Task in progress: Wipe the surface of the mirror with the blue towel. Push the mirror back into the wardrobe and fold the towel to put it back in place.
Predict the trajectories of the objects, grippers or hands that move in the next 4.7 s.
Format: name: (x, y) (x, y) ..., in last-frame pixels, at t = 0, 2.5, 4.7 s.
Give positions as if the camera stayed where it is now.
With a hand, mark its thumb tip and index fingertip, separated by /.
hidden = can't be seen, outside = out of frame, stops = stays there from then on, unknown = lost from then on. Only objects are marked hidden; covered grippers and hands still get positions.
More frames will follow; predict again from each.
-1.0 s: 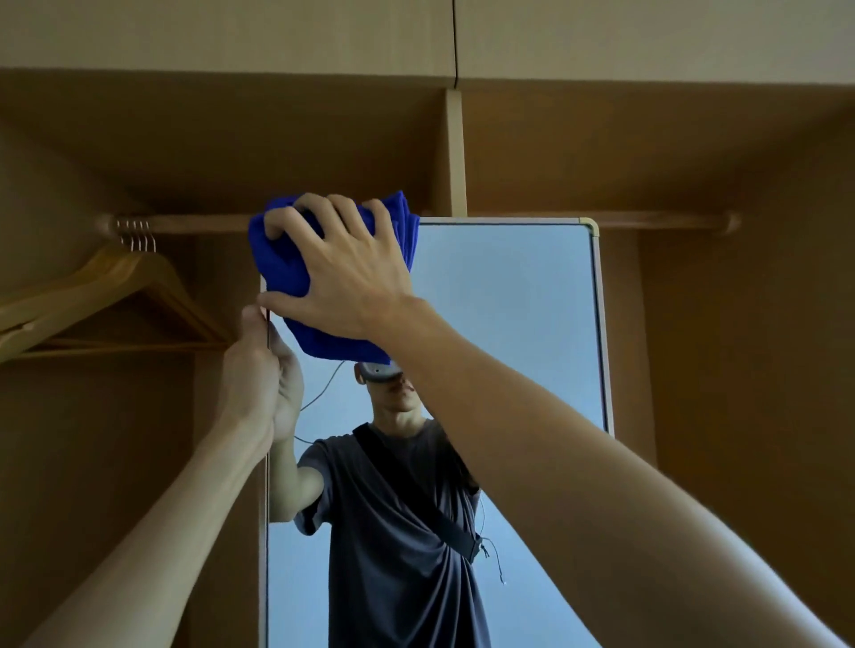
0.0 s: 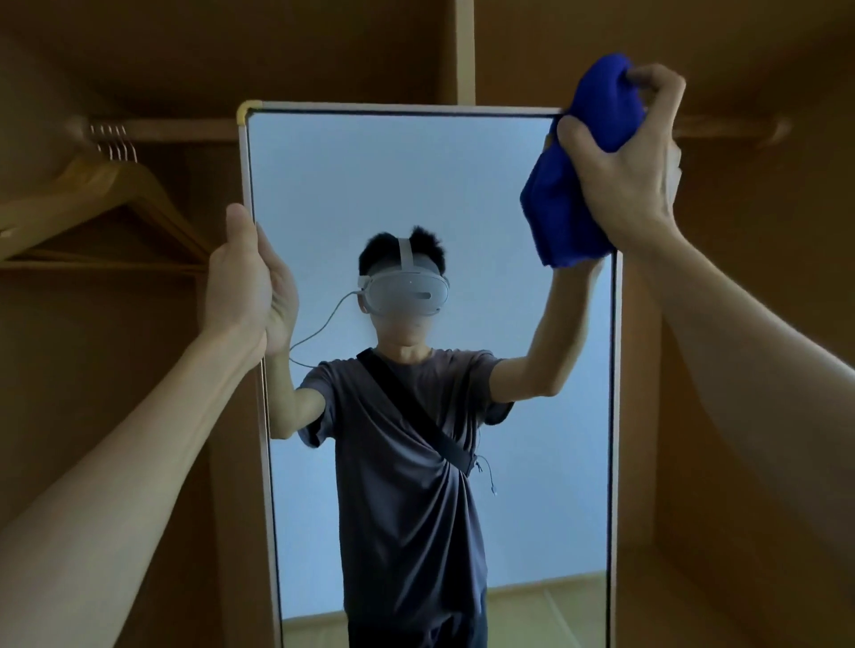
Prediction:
blue towel: (585, 167) (420, 595) (653, 622)
framed rectangular mirror: (436, 387) (430, 402) (518, 623)
left hand: (229, 210)/(264, 223) (444, 260)/(438, 254) (615, 533)/(625, 533)
right hand: (573, 121)/(625, 82) (368, 580)/(456, 512) (642, 610)/(627, 626)

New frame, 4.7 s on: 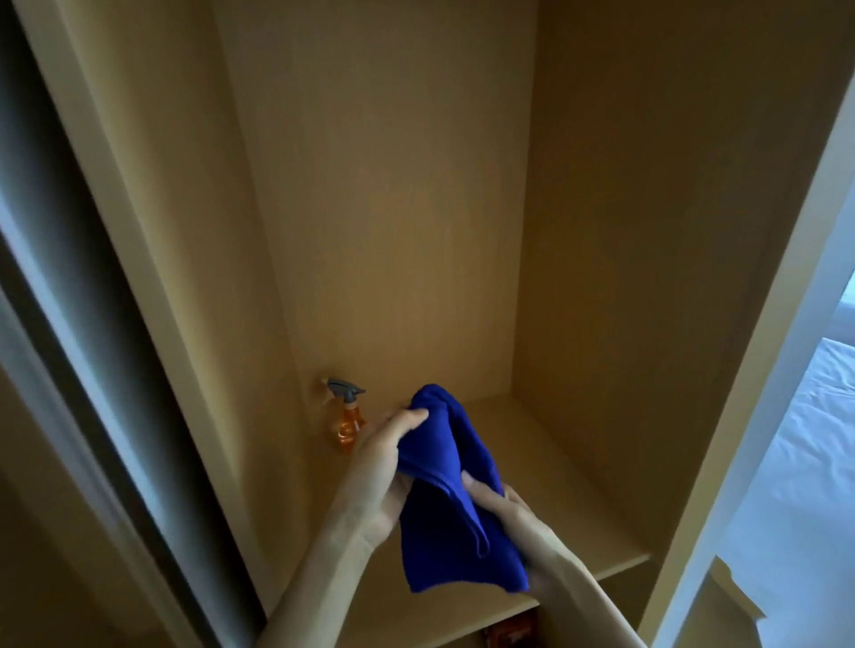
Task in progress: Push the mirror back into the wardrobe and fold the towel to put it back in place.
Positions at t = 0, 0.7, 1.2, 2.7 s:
blue towel: (452, 494) (458, 459) (485, 533) (477, 555)
left hand: (425, 410)/(432, 409) (386, 422)/(395, 424) (396, 521)/(405, 525) (448, 554)/(414, 522)
right hand: (442, 485)/(430, 499) (528, 439)/(522, 443) (553, 479)/(550, 491) (506, 530)/(510, 520)

